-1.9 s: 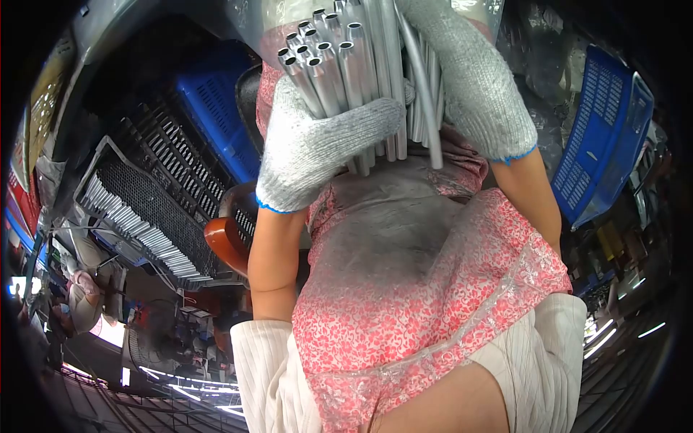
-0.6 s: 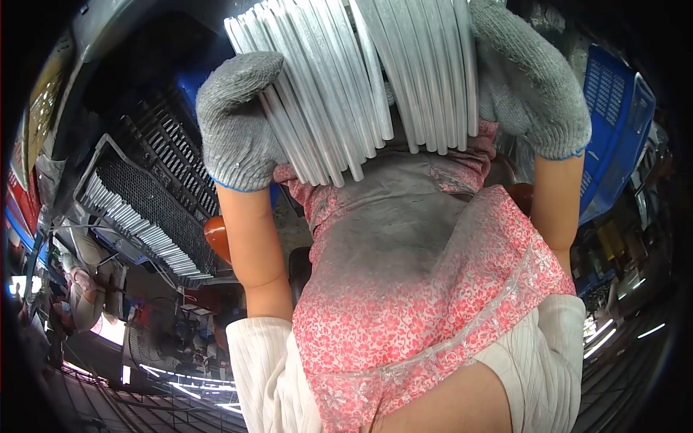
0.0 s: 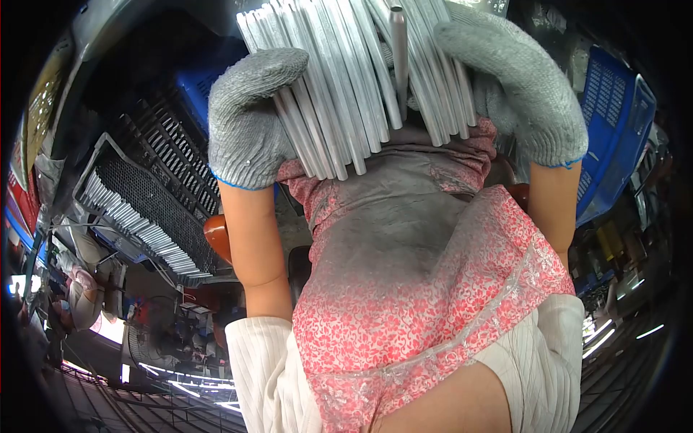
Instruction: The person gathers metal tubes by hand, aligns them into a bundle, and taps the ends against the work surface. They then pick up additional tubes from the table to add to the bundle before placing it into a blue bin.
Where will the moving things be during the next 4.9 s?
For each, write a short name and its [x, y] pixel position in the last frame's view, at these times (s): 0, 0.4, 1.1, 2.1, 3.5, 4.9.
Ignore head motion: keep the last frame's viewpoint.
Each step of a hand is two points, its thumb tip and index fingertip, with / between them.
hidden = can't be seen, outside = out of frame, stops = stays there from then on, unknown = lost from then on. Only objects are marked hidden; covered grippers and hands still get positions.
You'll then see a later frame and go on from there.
bundle of metal tubes: [363, 78] [361, 81] [356, 67] [348, 65] [378, 61] outside
left hand: [282, 89]/[292, 67] [304, 86]/[327, 76] [223, 73]/[242, 50] [215, 68]/[220, 39] [227, 62]/[230, 44] [492, 182]/outside
right hand: [424, 13]/[402, 14] [386, 60]/[374, 27] [421, 18]/outside outside outside [474, 16]/outside

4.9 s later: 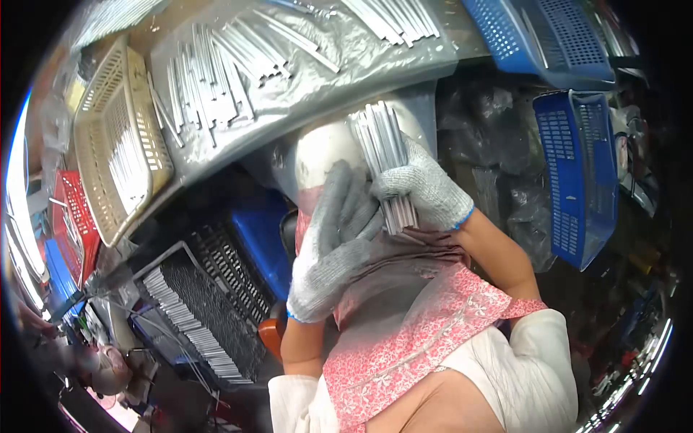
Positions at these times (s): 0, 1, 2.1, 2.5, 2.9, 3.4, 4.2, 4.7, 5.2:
bundle of metal tubes: [387, 165] [553, 36] [527, 29] stops
small bunch of metal tubes: [392, 17] [392, 17] [377, 4] outside outside outside outside outside outside
large bundle of metal tubes: hidden hidden hidden hidden hidden [224, 301] [216, 272] [191, 332] [249, 82]
single metal tube: [412, 238] [360, 170] hidden hidden hidden hidden hidden hidden hidden
left hand: [367, 244]/[344, 169] [381, 196]/[383, 185] [375, 176]/[377, 161] [321, 197]/[331, 179] [269, 176]/[283, 158] [212, 310]/[220, 305] [216, 266]/[226, 269] [190, 323]/[193, 317] [271, 89]/[277, 53]
right hand: [380, 186]/[363, 134] [540, 1]/outside outside outside outside [373, 6]/outside [357, 2]/outside [353, 9]/outside outside

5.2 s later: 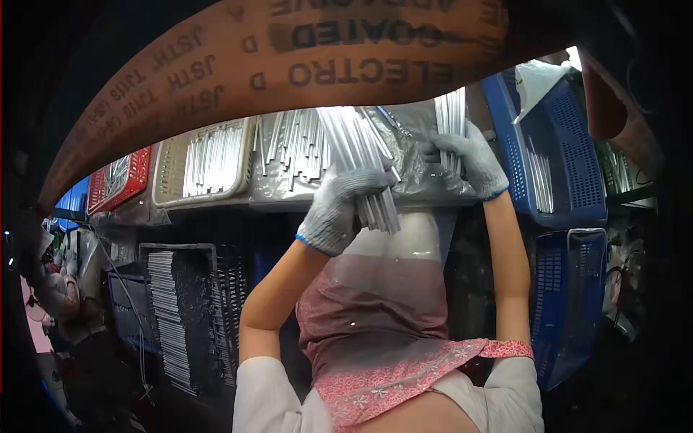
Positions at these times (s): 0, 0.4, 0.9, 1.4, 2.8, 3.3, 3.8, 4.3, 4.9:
small bunch of metal tubes: [452, 128] [465, 127] [473, 134] [484, 136] [468, 154] [487, 145] [483, 138] [480, 134] [480, 133]
large bundle of metal tubes: [360, 168] [443, 129] [441, 129] [439, 127] [427, 151] [435, 127] stops
left hand: [380, 184]/[383, 160] [456, 163]/[459, 132] [450, 151]/[459, 134] [450, 151]/[451, 130] [434, 144]/[438, 126] [455, 143]/[449, 120] [458, 143]/[455, 127] [453, 142]/[450, 125] [454, 138]/[453, 122]
right hand: [438, 137]/[436, 129] [452, 149]/[454, 109] [457, 148]/[453, 116] [463, 147]/[464, 132] [455, 150]/[457, 137] [462, 144]/[466, 133] [464, 140]/[465, 125] stops

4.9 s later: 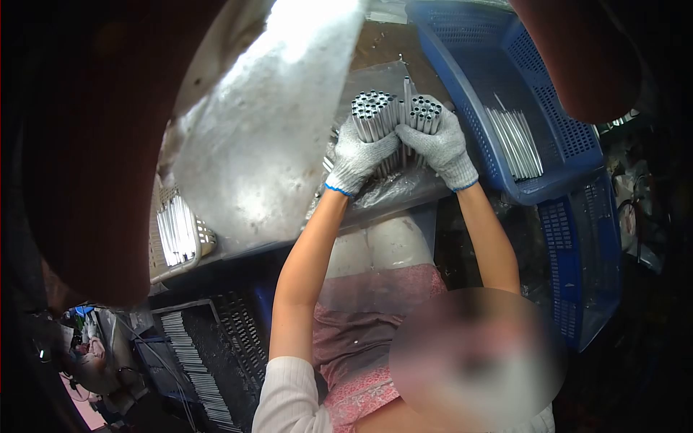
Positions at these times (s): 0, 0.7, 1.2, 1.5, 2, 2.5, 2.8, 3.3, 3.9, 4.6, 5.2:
small bunch of metal tubes: [423, 119] [421, 115] [406, 128] [384, 166] [407, 139] [429, 118] [423, 124] [422, 116] [414, 117] [415, 114] [382, 176]
large bundle of metal tubes: [376, 124] [375, 123] [365, 141] [365, 149] [375, 151] [377, 115] [372, 118] [375, 125] [374, 125] [373, 125] [367, 153]
left hand: [397, 133]/[391, 114] [396, 137]/[383, 109] [371, 128]/[377, 119] [351, 139]/[367, 134] [373, 133]/[375, 118] [397, 128]/[389, 109] [397, 130]/[385, 110] [392, 140]/[393, 118] [387, 139]/[384, 120] [389, 127]/[387, 116] [377, 154]/[390, 151]
right hand: [399, 131]/[401, 112] [395, 123]/[400, 102] [394, 131]/[392, 105] [385, 165]/[367, 155] [390, 144]/[385, 125] [408, 132]/[401, 108] [400, 139]/[397, 118] [394, 131]/[401, 97] [389, 132]/[402, 78] [394, 129]/[405, 86] [390, 175]/[365, 152]

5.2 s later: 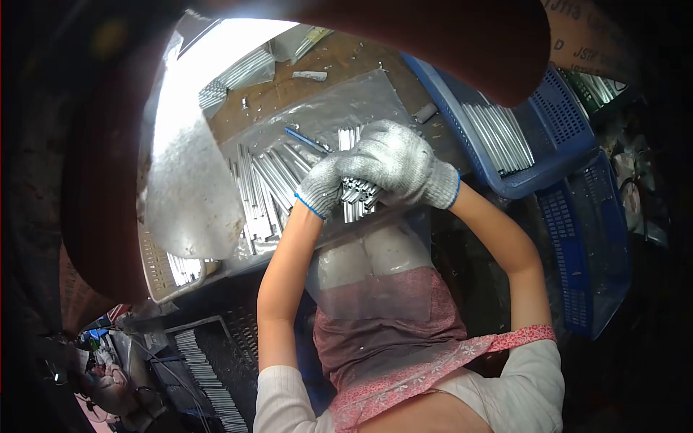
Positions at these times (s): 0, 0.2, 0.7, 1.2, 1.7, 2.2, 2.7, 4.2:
large bundle of metal tubes: [353, 165] [351, 149] [389, 130] [386, 131] [375, 188] [378, 332] [389, 361] [363, 348]
left hand: [362, 164]/[375, 160] [358, 146]/[366, 142] [396, 165]/[392, 122] [394, 155]/[400, 126] [387, 218]/[393, 188] [393, 365]/[386, 333] [397, 392]/[386, 357] [325, 372]/[330, 342]
right hand: [372, 185]/[343, 166] [376, 179]/[352, 154] [378, 162]/[378, 110] [378, 160]/[369, 110] [366, 191]/[358, 171] [367, 357]/[366, 329] [378, 390]/[379, 343] [367, 341]/[368, 313]

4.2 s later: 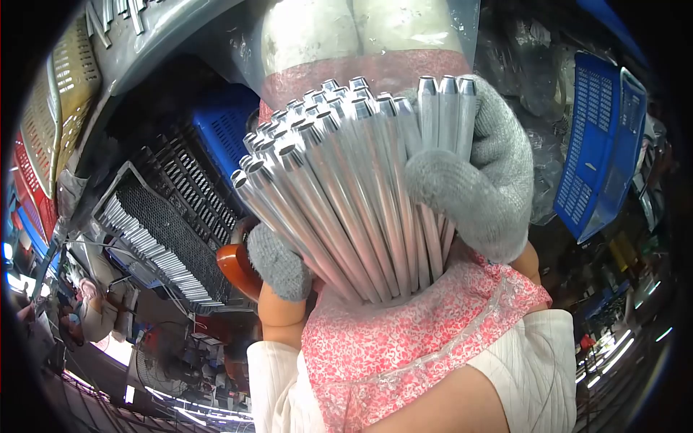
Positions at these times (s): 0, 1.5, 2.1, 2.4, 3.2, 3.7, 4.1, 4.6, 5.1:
large bundle of metal tubes: [363, 184] [347, 155] [335, 158] [339, 157] [337, 157] [335, 159] [335, 164] stops
left hand: [281, 227]/[286, 166] [245, 206]/[251, 150] [239, 208]/[244, 155] [239, 211]/[244, 160] [234, 216]/[239, 169] [235, 218]/[242, 171] [233, 220]/[242, 175] [231, 221]/[241, 177] [227, 225]/[237, 181]
right hand: [407, 179]/[397, 96] [418, 118]/[375, 80] [385, 153]/[368, 96] [389, 159]/[375, 95] [382, 163]/[388, 89] [374, 163]/[395, 75] [377, 176]/[391, 90] [375, 182]/[393, 86] [379, 177]/[390, 101]

